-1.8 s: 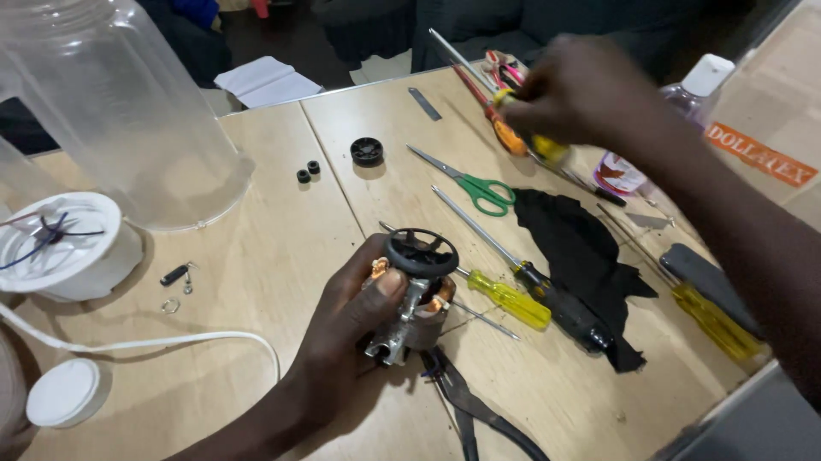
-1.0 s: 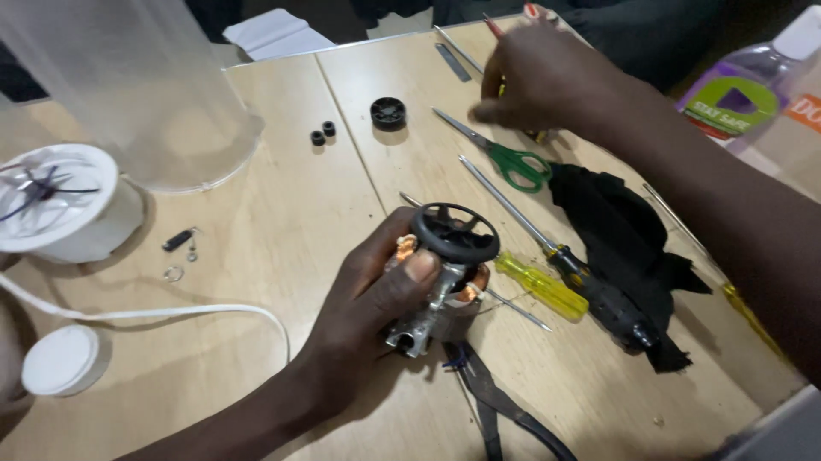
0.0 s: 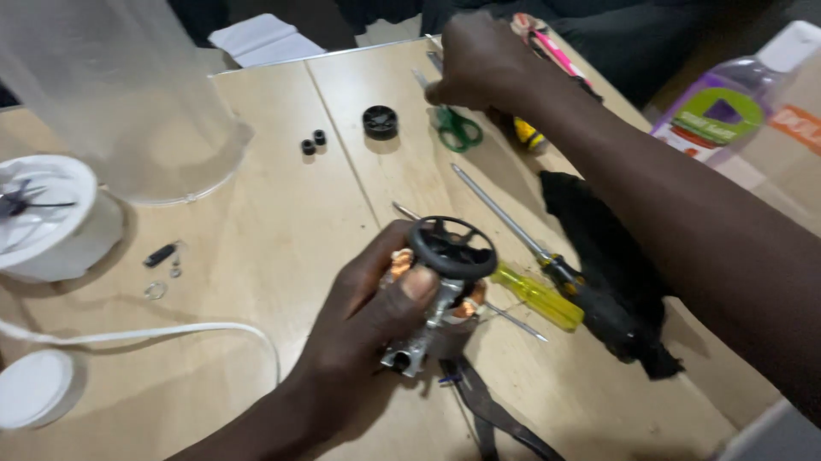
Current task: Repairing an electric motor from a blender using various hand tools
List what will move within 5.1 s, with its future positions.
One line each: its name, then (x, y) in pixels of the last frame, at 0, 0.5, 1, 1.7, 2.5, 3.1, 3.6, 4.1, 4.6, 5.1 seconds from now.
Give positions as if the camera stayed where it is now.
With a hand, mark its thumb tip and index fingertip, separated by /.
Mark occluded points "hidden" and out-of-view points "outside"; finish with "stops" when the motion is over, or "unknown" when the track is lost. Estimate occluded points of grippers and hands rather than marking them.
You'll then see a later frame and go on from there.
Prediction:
blender motor with black fan: (439, 292) (440, 294) (421, 292) (421, 287) (440, 301) (442, 307) (447, 312) (444, 311) (437, 300) (438, 300)
black cloth: (603, 262) (614, 252) (393, 1) (320, 91) stops
dark phone with green edge: (758, 286) (758, 286) (758, 286) (758, 286) (758, 286) (758, 286) (761, 270) (580, 38) (592, 120) (595, 129)
left hand: (427, 277)/(467, 263) (429, 277)/(463, 265) (414, 279)/(457, 261) (410, 276)/(447, 259) (426, 280)/(458, 280) (427, 292)/(460, 285) (429, 295)/(467, 288) (429, 295)/(463, 287) (425, 284)/(468, 269) (429, 285)/(468, 270)
right hand: (434, 99)/(459, 80) (613, 228)/(584, 196) outside (396, 32)/(331, 19) (647, 259)/(644, 258) (775, 284)/(773, 247) (754, 303)/(788, 281) (600, 88)/(600, 35) (626, 134)/(594, 109) (617, 142)/(586, 110)

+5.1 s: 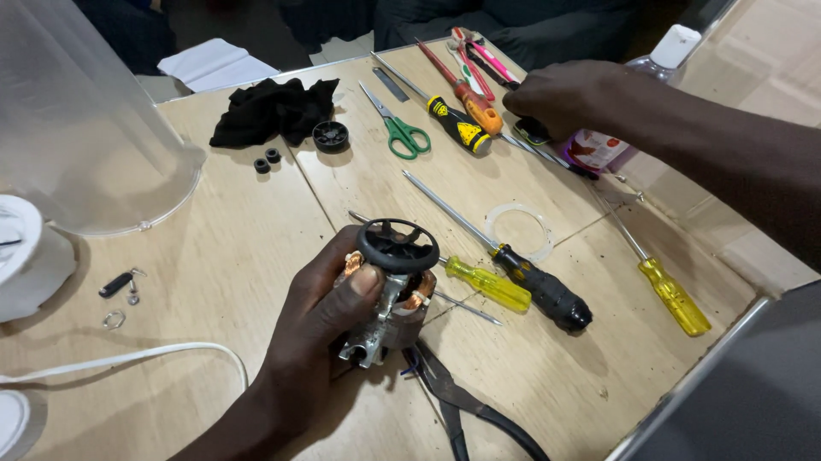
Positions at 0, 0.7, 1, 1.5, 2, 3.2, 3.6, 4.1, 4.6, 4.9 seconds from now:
blender motor with black fan: (389, 289) (392, 287) (411, 288) (374, 281) (476, 287) (441, 274) (399, 256) (415, 268) (432, 272) (433, 275)
large black-handled screwdriver: (517, 269) (517, 269) (524, 264) (519, 283) (521, 281) hidden (569, 299) (560, 299) stops
translucent yellow-handled screwdriver: (659, 278) (659, 278) (659, 278) (659, 278) (659, 278) (659, 278) (659, 278) (657, 273) (656, 268) (680, 278)
left hand: (377, 275)/(416, 261) (370, 265)/(405, 265) (383, 273)/(415, 267) (343, 257)/(380, 231) (468, 285)/(480, 245) (467, 286)/(455, 230) (405, 255)/(415, 212) (425, 267)/(433, 232) (455, 280)/(451, 236) (451, 284)/(453, 242)
right hand: (555, 138)/(525, 111) (536, 299)/(541, 246) (522, 311)/(525, 260) (535, 316)/(537, 275) (530, 314)/(531, 282) unknown

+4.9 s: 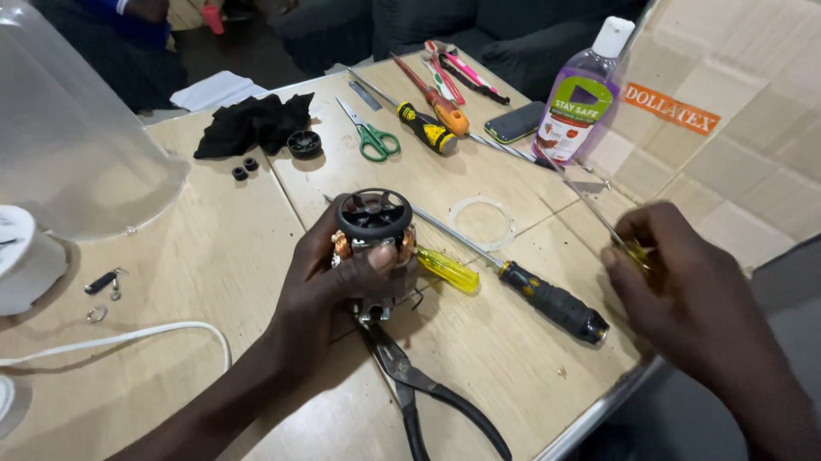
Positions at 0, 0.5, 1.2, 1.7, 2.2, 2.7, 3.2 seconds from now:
blender motor with black fan: (376, 254) (369, 253) (367, 252) (368, 252) (358, 249) (374, 255) (379, 257)
translucent yellow-handled screwdriver: (634, 255) (434, 132) (489, 72) (477, 104) (580, 264) (596, 344) (572, 351)
left hand: (388, 259)/(398, 225) (384, 257)/(391, 227) (382, 255)/(390, 224) (384, 256)/(392, 226) (374, 259)/(381, 227) (392, 262)/(401, 222) (405, 262)/(401, 223)
right hand: (609, 257)/(621, 239) (425, 145)/(449, 131) (449, 86)/(462, 86) (441, 120)/(460, 127) (538, 261)/(517, 190) (564, 352)/(532, 303) (544, 361)/(497, 290)

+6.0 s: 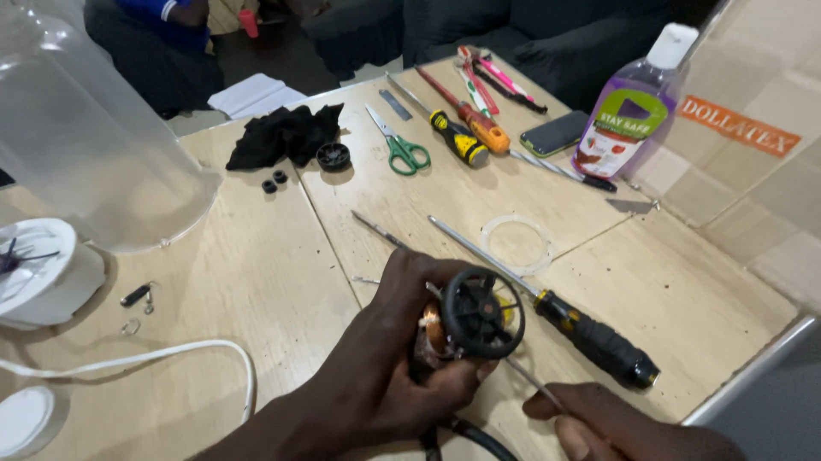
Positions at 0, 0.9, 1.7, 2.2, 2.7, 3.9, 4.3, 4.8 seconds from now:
blender motor with black fan: (468, 323) (464, 320) (486, 342) (482, 347) (450, 326) (373, 270) (369, 267) (377, 268)
large black-handled screwdriver: (564, 316) (564, 316) (564, 316) (564, 316) (564, 316) (564, 316) (590, 304) (631, 270)
translucent yellow-handled screwdriver: hidden (539, 389) (563, 395) (514, 384) (664, 429) (611, 237) stops
left hand: (478, 360)/(476, 284) (479, 363)/(473, 290) (497, 383)/(501, 296) (465, 371)/(496, 302) (471, 354)/(456, 268) (348, 251)/(390, 226) (347, 247)/(389, 224) (360, 254)/(397, 232)

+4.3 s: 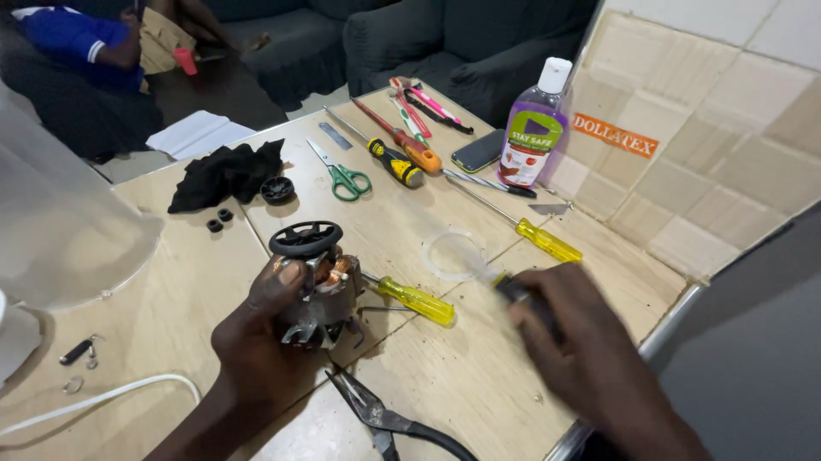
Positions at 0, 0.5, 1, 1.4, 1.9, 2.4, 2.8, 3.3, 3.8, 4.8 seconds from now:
blender motor with black fan: (316, 284) (323, 284) (331, 301) (326, 304) (322, 318) (304, 289) (299, 282) (318, 294) (332, 324) (304, 281)
large black-handled screwdriver: (520, 295) (551, 261) (556, 267) stops
yellow-handled screwdriver with dark shaft: (398, 291) (398, 291) (398, 291) (398, 291) (398, 291) (398, 291) (411, 283) (460, 282) (327, 178) (317, 213)
translucent gasket ring: (455, 256) (455, 256) (457, 259) (279, 160) (157, 295) stops
left hand: (292, 268)/(331, 244) (305, 273)/(340, 250) (333, 303)/(350, 278) (337, 321)/(341, 286) (301, 344)/(360, 283) (301, 286)/(329, 249) (282, 269)/(314, 241) (314, 291)/(332, 258) (341, 350)/(351, 296) (286, 278)/(325, 245)
right hand: (518, 312)/(516, 284) (537, 277)/(542, 240) (472, 245)/(487, 255) (290, 160)/(306, 149) (166, 265)/(169, 248) (343, 203)/(371, 214) (431, 293)/(435, 280) (473, 285)/(476, 272) (339, 180)/(360, 187) (404, 247)/(403, 249)

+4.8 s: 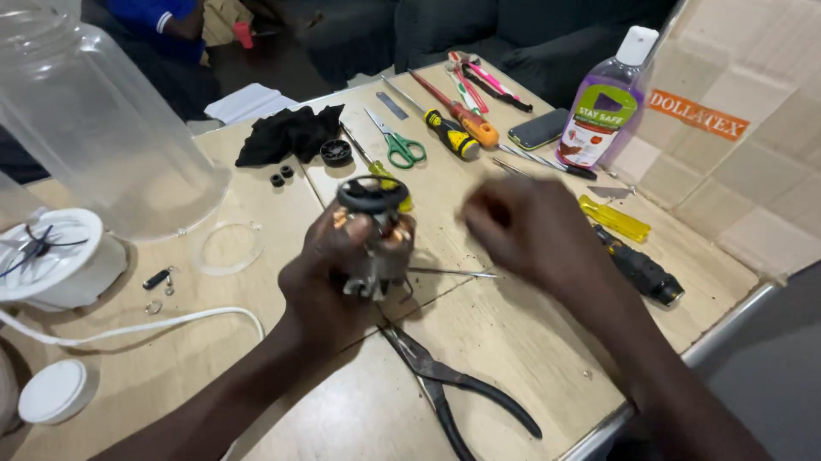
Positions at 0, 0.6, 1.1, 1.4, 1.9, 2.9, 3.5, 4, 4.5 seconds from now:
blender motor with black fan: (376, 238) (416, 267) (432, 269) (445, 280) (464, 279) (493, 274) (488, 282) (490, 274) (494, 279)
thin metal needle file: (452, 271) (494, 209) (449, 173) stops
left hand: (363, 232)/(395, 208) (417, 270)/(422, 249) (462, 297)/(439, 252) (484, 327)/(452, 255) (485, 333)/(454, 230) (444, 272)/(443, 255) (481, 322)/(462, 258) (472, 316)/(469, 255) (464, 317)/(473, 256)
right hand: (464, 221)/(461, 223) (517, 241)/(521, 243) (476, 184)/(480, 190) (494, 267)/(479, 242) (505, 297)/(494, 265) (551, 270)/(516, 241) (551, 274)/(533, 256) (562, 272)/(542, 239) (548, 305)/(530, 249)

